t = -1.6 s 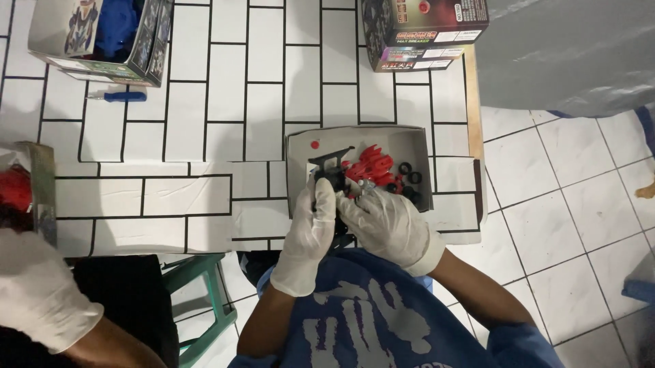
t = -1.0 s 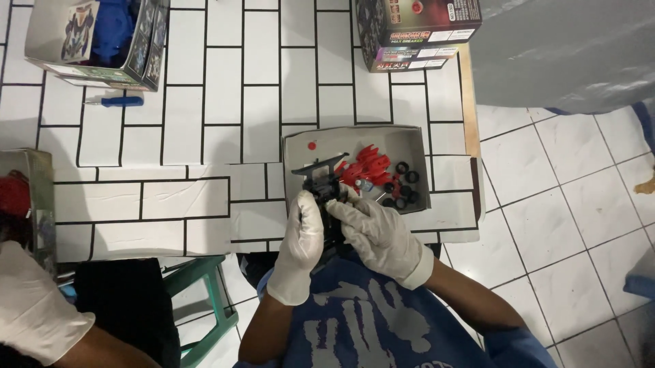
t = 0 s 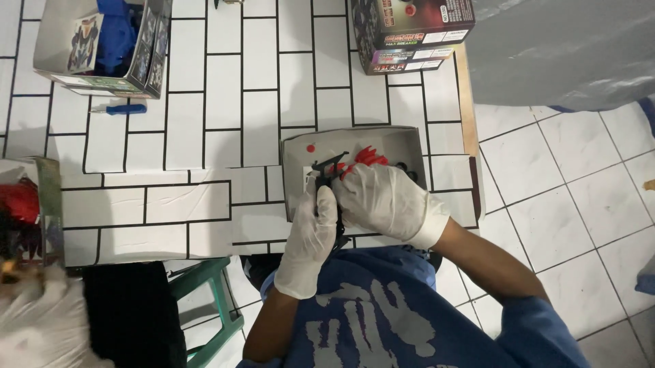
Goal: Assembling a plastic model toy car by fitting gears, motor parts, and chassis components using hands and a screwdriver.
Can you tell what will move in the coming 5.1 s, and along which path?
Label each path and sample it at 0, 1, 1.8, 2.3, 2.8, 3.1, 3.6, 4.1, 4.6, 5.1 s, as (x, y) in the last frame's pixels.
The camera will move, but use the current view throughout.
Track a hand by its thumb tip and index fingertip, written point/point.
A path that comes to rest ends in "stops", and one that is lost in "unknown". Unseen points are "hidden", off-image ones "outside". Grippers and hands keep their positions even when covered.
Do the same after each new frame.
black toy car chassis: (332, 194) (316, 182) (328, 174) (323, 168) stops
small silver motor: (370, 192) (370, 192) (370, 192) (370, 192) hidden hidden hidden (354, 169) (348, 181) (343, 194)
yellow and black pliers: hidden (130, 211) (130, 211) (130, 211) (126, 210) (272, 170) (448, 160) (439, 195) (388, 214) (385, 215)
left hand: (328, 199)/(325, 177) (321, 141)/(307, 127) (336, 158)/(313, 144) (276, 169)/(256, 166) (151, 211)/(108, 216) (288, 190)/(251, 173) (368, 193)/(373, 187) (371, 171)/(365, 157) (352, 185)/(358, 176) (360, 189)/(361, 182)
right hand: (338, 186)/(348, 183) (352, 149)/(353, 134) (375, 185)/(369, 165) (387, 179)/(380, 155) (377, 179)/(372, 158) (371, 180)/(360, 173) (430, 169)/(430, 168) (422, 213)/(427, 207) (392, 227)/(386, 219) (389, 235)/(377, 213)

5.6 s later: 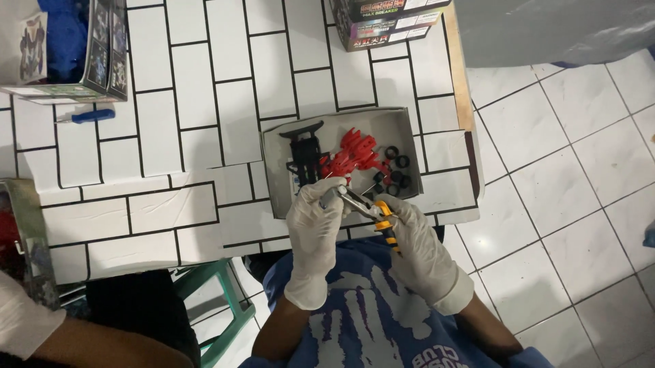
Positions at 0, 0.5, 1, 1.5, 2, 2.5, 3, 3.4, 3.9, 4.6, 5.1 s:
small silver motor: (331, 196) (339, 193) (339, 199) (343, 193) (345, 188) (346, 187) (362, 181) (364, 184) stops
yellow and black pliers: (378, 213) (383, 217) (385, 220) (381, 221) (374, 219) (374, 218) (408, 204) (349, 198) (187, 206) (182, 214) (182, 214)
left hand: (341, 191)/(344, 180) (356, 197)/(351, 182) (358, 199)/(349, 182) (361, 190)/(349, 173) (361, 188)/(352, 175) (361, 188)/(352, 176) (379, 183)/(359, 155) (352, 208)/(358, 186) (209, 213)/(181, 218) (327, 211)/(262, 177) (334, 219)/(261, 179)
right hand: (401, 235)/(378, 216) (398, 243)/(384, 217) (395, 246)/(386, 215) (382, 246)/(375, 217) (386, 253)/(368, 229) (381, 253)/(360, 239) (395, 229)/(395, 213) (359, 271)/(349, 227) (408, 171)/(416, 148) (403, 184)/(409, 158) (406, 191)/(408, 160)

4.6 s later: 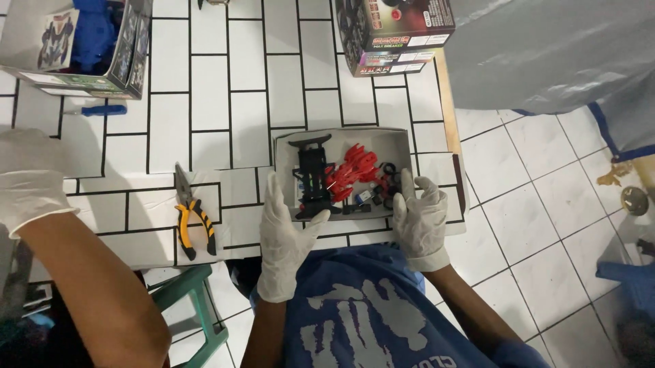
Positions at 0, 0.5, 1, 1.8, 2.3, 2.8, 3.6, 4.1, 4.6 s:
black toy car chassis: (313, 176) (313, 176) (313, 176) (317, 171) (307, 172) (301, 177) (319, 178) (262, 202) (283, 205)
small silver motor: (364, 196) (364, 196) (364, 196) (366, 185) (357, 185) (349, 188) (374, 196) (323, 218) (334, 223)
grey cardboard box tray with red parts: (344, 173) (344, 173) (341, 172) (357, 164) (353, 163) (344, 167) (366, 169) (319, 190) (333, 202)
left hand: (330, 214)/(274, 176) (335, 222)/(272, 179) (334, 222)/(271, 179) (336, 216)/(281, 175) (324, 225)/(275, 153) (274, 156)/(269, 124) (248, 157)/(252, 137) (234, 220)/(236, 204) (249, 200)/(251, 188)
right hand: (399, 192)/(405, 169) (400, 200)/(403, 172) (405, 176)/(409, 174) (431, 166)/(434, 162) (412, 169)/(414, 134) (391, 163)/(393, 128) (439, 148)/(434, 141) (400, 131)/(404, 125) (423, 135)/(410, 110)

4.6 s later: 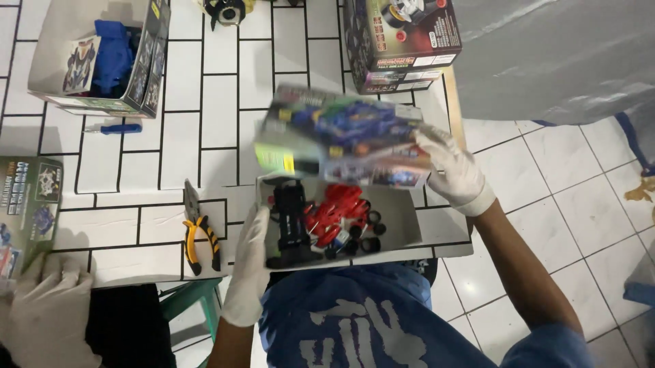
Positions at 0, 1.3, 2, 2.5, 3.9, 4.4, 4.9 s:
grey cardboard box tray with red parts: (340, 219) hidden (338, 127) (343, 133) (355, 134) (341, 120) hidden
box lid with blue car picture: (343, 136) (352, 174) (345, 172) (353, 183) (371, 180) (367, 166) (363, 173)
left hand: (256, 217)/(259, 203) (308, 239)/(286, 201) (268, 144)/(269, 133) (298, 151)/(300, 145) (343, 168)/(331, 159) (297, 123)/(303, 125) (285, 131)/(319, 123)
right hand: (431, 155)/(416, 131) (394, 160)/(402, 148) (383, 141)/(395, 137) (382, 137)/(389, 132) (411, 133)/(415, 129) (410, 126)/(410, 128) (415, 126)/(416, 123)

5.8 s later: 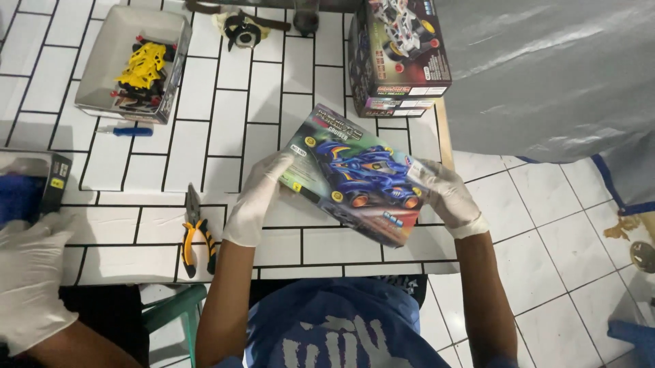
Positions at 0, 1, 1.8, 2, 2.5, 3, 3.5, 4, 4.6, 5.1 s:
box lid with blue car picture: (353, 174) (419, 12) (416, 7) (413, 6) (408, 9) (426, 9) (420, 8) (402, 39) stops
grey cardboard box tray with sticker sheet: (134, 64) (134, 64) (134, 64) (134, 64) (134, 64) (134, 64) (134, 64) (134, 64) (174, 77) (293, 196)
yellow toy car: (144, 70) (144, 70) (144, 70) (144, 70) (144, 70) (144, 70) (144, 70) (144, 70) (181, 82) (295, 195)
left hand: (292, 152)/(292, 151) (337, 237)/(320, 200) (330, 233)/(313, 202) (332, 233)/(314, 198) (332, 223)/(314, 192) (406, 72)/(365, 34) (376, 32)/(360, 17) (282, 75)/(260, 60) (172, 132)/(179, 144) (338, 248)/(330, 240)
right hand: (418, 165)/(414, 155) (466, 32)/(473, 48) outside outside (432, 2)/outside (469, 30)/(449, 35) (458, 36)/(427, 28) (474, 66)/(460, 59) (459, 81)/(450, 76) (463, 100)/(450, 93)

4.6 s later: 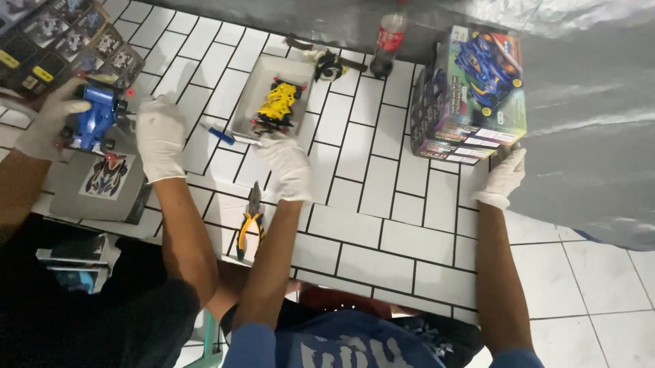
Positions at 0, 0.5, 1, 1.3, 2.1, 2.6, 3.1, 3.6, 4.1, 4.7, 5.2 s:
grey cardboard box tray with sticker sheet: (272, 99) (344, 216) (346, 211) stops
yellow toy car: (277, 104) (346, 216) (349, 206) (353, 210) (352, 207) (352, 211) (349, 212) (347, 207) stops
left hand: (262, 142)/(264, 152) (377, 273)/(371, 264) (346, 234)/(341, 224) (360, 225)/(345, 197) (361, 229)/(343, 202) (362, 246)/(339, 207) (341, 247)/(341, 202) (334, 238)/(343, 202) (332, 235)/(342, 202) (335, 234)/(336, 207) (336, 242)/(333, 236)
right hand: (523, 143)/(515, 138) (525, 162)/(512, 153) (461, 179)/(448, 184) (375, 185)/(381, 188) (397, 209)/(394, 204) (372, 200)/(367, 196) (365, 222)/(357, 214) (351, 238)/(364, 242) (351, 236)/(357, 239) (368, 242)/(374, 235) (375, 238)/(380, 235)

